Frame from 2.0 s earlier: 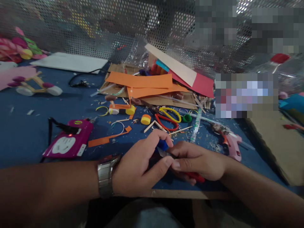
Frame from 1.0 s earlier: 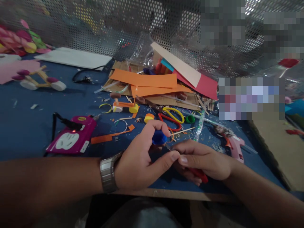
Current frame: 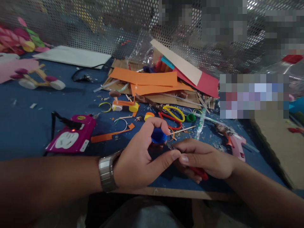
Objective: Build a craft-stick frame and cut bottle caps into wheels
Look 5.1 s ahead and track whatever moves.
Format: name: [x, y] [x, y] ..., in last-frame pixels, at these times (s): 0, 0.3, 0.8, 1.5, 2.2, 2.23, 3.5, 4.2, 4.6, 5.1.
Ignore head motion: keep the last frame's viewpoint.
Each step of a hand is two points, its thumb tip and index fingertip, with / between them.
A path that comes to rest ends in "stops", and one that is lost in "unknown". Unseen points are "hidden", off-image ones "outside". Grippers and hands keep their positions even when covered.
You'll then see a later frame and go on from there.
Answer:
blue bottle cap: [159, 136] [168, 145] [159, 135] [156, 130] [158, 129] [158, 130] [167, 137] [158, 128] [154, 124] [152, 122]
red and black utility knife: [189, 165] [190, 170] [189, 165] [188, 161] [192, 121] [192, 121] [192, 137] [187, 127] [186, 127] [181, 144]
left hand: [179, 151]/[168, 136] [178, 154]/[177, 144] [178, 150]/[168, 134] [171, 140]/[166, 128] [167, 124]/[165, 132] [167, 124]/[165, 133] [176, 132]/[173, 142] [166, 124]/[165, 128] [163, 127]/[160, 120] [160, 125]/[157, 118]
right hand: [175, 159]/[186, 169] [173, 161]/[182, 171] [175, 156]/[183, 165] [174, 151]/[182, 162] [179, 119]/[179, 123] [179, 118]/[178, 122] [171, 142]/[173, 138] [174, 127]/[175, 121] [181, 125]/[177, 115] [172, 149]/[165, 136]

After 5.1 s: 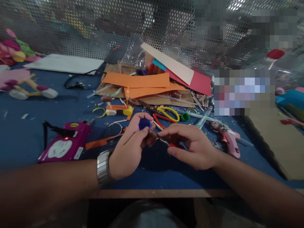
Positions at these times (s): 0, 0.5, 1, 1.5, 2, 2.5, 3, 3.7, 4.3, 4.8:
blue bottle cap: [145, 125] [146, 123] [145, 124] [146, 124] [150, 130] [148, 129] [148, 127] [152, 130] [150, 129] [152, 130]
red and black utility knife: [175, 145] [179, 145] [182, 154] [183, 154] [177, 147] [178, 144] [177, 143] stops
left hand: [153, 127]/[150, 120] [152, 124]/[151, 120] [151, 123]/[151, 119] [150, 125]/[152, 121] [163, 136]/[160, 129] [164, 134]/[157, 127] [164, 132]/[156, 124] [163, 133]/[161, 129] [163, 133]/[158, 126] [162, 132]/[160, 129]
right hand: [166, 150]/[158, 138] [167, 147]/[159, 135] [168, 147]/[159, 135] [168, 147]/[160, 136] [165, 155]/[160, 140] [166, 152]/[160, 138] [166, 150]/[160, 136] [164, 151]/[162, 139] [165, 150]/[161, 137] [163, 150]/[165, 137]

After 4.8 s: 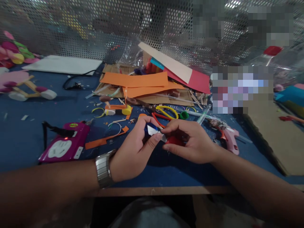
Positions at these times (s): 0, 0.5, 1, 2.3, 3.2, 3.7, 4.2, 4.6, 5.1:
blue bottle cap: [150, 129] [148, 127] [150, 131] [147, 130] [142, 125] [152, 132] [159, 143] [159, 143] [162, 147]
red and black utility knife: [176, 140] [177, 139] [177, 141] [177, 140] [181, 142] [175, 157] stops
left hand: [161, 130]/[158, 127] [161, 131]/[155, 125] [163, 132]/[158, 129] [157, 142]/[154, 130] [150, 126]/[149, 125] [160, 128]/[157, 133] [172, 141]/[165, 145] [173, 141]/[164, 149] [173, 133]/[161, 151]
right hand: [161, 148]/[163, 136] [163, 147]/[164, 135] [163, 147]/[163, 136] [165, 148]/[162, 136] [170, 148]/[167, 141] [166, 143]/[162, 136] [165, 150]/[164, 146] [166, 153]/[169, 155] [164, 149]/[166, 150]

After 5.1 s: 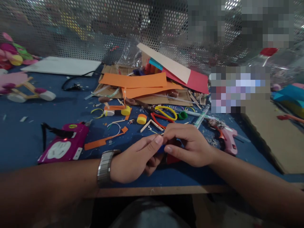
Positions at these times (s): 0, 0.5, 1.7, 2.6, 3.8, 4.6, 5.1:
blue bottle cap: [161, 148] [160, 139] [161, 139] [161, 138] [151, 125] [146, 121] [148, 120]
red and black utility knife: [173, 158] [173, 158] [173, 158] [173, 158] [173, 158] [180, 150] [185, 149]
left hand: [171, 134]/[160, 151] [171, 135]/[163, 151] [176, 143]/[164, 147] [172, 140]/[164, 139] [152, 123]/[155, 120] [141, 114]/[152, 116] [142, 115]/[153, 115]
right hand: [163, 149]/[165, 150] [166, 144]/[167, 147] [166, 147]/[169, 149] [169, 145]/[167, 151] [164, 143]/[168, 138] [166, 154]/[165, 146] [167, 130]/[164, 136]

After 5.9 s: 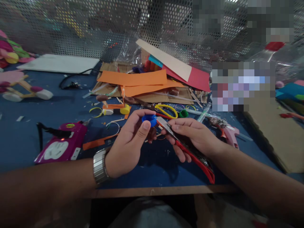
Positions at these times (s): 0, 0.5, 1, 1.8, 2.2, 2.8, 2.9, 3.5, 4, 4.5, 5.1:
blue bottle cap: [150, 120] [147, 119] [149, 120] [151, 125] [149, 121] [153, 126] [152, 126] [154, 126] [152, 125] [149, 123] [149, 122]
red and black utility knife: [189, 149] [187, 148] [183, 148] [182, 147] [185, 147] stops
left hand: [151, 119]/[154, 115] [149, 117]/[155, 114] [152, 119]/[155, 116] [157, 123]/[159, 122] [152, 120]/[157, 117] [161, 125]/[162, 123] [157, 124]/[160, 121] [161, 126]/[161, 121] [158, 124]/[160, 120] [154, 120]/[158, 118] [156, 120]/[158, 119]
right hand: [168, 128]/[164, 133] [166, 129]/[162, 135] [166, 127]/[169, 140] [165, 129]/[169, 142] [167, 130]/[171, 142] [165, 129]/[169, 142] [164, 130]/[169, 142] stops

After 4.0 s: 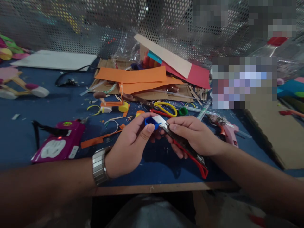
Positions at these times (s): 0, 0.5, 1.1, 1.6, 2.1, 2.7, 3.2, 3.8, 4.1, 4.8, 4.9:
left hand: [157, 121]/[159, 118] [153, 118]/[157, 116] [155, 118]/[157, 116] [152, 117]/[157, 116] [158, 122]/[159, 118] [157, 119]/[158, 116] [161, 122]/[159, 116] [161, 120]/[157, 116] [161, 122]/[157, 119] stops

